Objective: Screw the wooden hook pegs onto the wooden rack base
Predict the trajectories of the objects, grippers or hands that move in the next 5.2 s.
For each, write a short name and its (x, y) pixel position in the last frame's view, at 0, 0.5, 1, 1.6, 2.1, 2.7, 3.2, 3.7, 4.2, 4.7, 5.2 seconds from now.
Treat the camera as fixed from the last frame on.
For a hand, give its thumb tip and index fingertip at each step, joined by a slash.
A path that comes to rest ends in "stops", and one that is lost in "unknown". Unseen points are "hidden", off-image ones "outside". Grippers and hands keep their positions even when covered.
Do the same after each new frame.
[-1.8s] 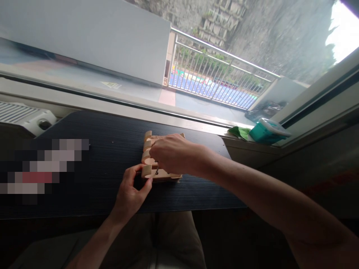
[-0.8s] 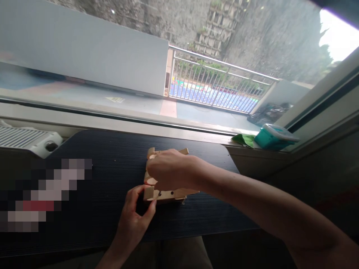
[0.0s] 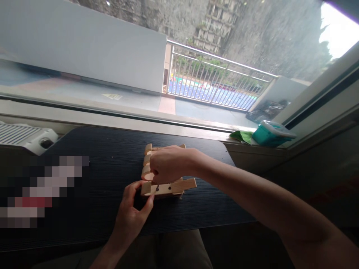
black and red screwdriver: (158, 180) (158, 181) (159, 182) (159, 187) stops
right hand: (156, 181)/(162, 180) (156, 181)/(156, 184) (157, 180)/(159, 180) (160, 179)/(161, 184) (157, 178)/(155, 183) (157, 183)/(157, 187) (158, 180)/(160, 183) (157, 184)/(159, 189) (158, 181)/(157, 182) (152, 179)/(158, 183) (159, 180)/(160, 186)

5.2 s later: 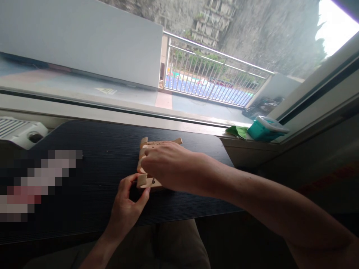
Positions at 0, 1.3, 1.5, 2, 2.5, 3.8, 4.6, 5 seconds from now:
black and red screwdriver: (154, 179) (154, 179) (154, 176) (153, 179) (154, 177) hidden (153, 161) (154, 153)
wooden rack with hook pegs: (160, 164) (160, 164) (160, 164) (159, 165) (159, 164) hidden (163, 157) (162, 154)
left hand: (147, 186)/(141, 177) (147, 187)/(141, 176) (147, 187)/(141, 176) (147, 186)/(141, 176) (147, 186)/(141, 176) (147, 186)/(141, 177) (146, 174)/(144, 161) (117, 129)/(114, 127)
right hand: (154, 171)/(155, 177) (154, 172)/(156, 175) (158, 172)/(155, 174) (153, 170)/(155, 175) (158, 171)/(157, 176) (146, 177)/(151, 176) (149, 149)/(149, 152) (151, 144)/(150, 146)

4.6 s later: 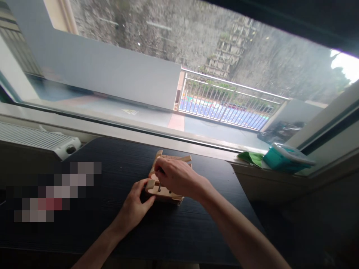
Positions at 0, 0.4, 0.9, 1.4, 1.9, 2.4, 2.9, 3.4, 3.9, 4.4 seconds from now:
black and red screwdriver: (160, 184) (162, 175) (164, 165) (164, 172) stops
left hand: (152, 195)/(151, 182) (134, 150)/(132, 148) (156, 168)/(156, 167) unknown
right hand: (158, 172)/(158, 174) (160, 166)/(159, 169) (162, 165)/(159, 164) (166, 167)/(157, 164) (161, 169)/(157, 168) (163, 168)/(157, 167) (162, 168)/(160, 167) (162, 167)/(162, 168) (163, 170)/(162, 170) (163, 169)/(161, 172)

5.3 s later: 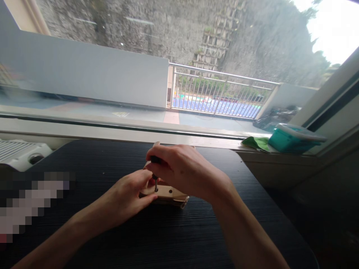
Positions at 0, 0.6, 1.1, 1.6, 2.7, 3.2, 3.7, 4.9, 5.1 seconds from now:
black and red screwdriver: (155, 174) (153, 172) (155, 173) (158, 172) (155, 173) (157, 171) stops
left hand: (154, 191)/(151, 190) (155, 193)/(157, 187) (155, 192)/(155, 188) (155, 192)/(154, 188) (154, 192)/(152, 189) (151, 193)/(155, 182) (156, 189)/(158, 178) (156, 189)/(159, 177) (156, 189)/(157, 180)
right hand: (150, 165)/(149, 165) (150, 167)/(147, 173) (152, 164)/(149, 171) (152, 161)/(154, 166) (155, 159)/(157, 171) (155, 156)/(156, 164) (155, 154)/(159, 163) (159, 158)/(164, 166) (159, 163)/(157, 171)

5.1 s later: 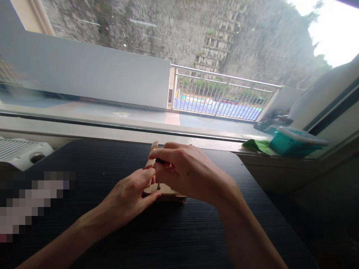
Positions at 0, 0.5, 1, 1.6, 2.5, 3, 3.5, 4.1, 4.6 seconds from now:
black and red screwdriver: (159, 173) (161, 171) (152, 174) (158, 171) stops
right hand: (159, 165)/(158, 173) (158, 160)/(161, 166) (152, 181)/(143, 177) (155, 165)/(161, 167) (160, 163)/(158, 167) (157, 164)/(164, 170) (161, 164)/(153, 168) (158, 163)/(155, 168) (155, 163)/(155, 166)

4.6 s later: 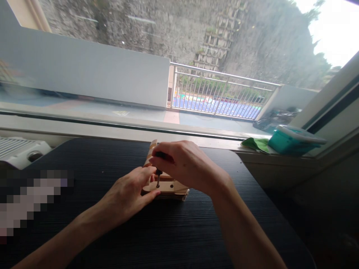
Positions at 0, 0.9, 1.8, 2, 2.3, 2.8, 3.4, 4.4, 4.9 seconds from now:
left hand: (155, 188)/(156, 177) (155, 187)/(155, 180) (156, 188)/(156, 178) (155, 188)/(154, 181) (155, 188)/(156, 178) (156, 188)/(157, 176) (155, 187)/(155, 177) (145, 190)/(141, 188) (149, 193)/(147, 187)
right hand: (153, 160)/(153, 164) (158, 159)/(147, 158) (160, 155)/(149, 154) (160, 158)/(150, 160) (155, 161)/(156, 163) (159, 161)/(149, 162) (159, 157)/(152, 161) (161, 164)/(157, 163) (167, 168)/(162, 173)

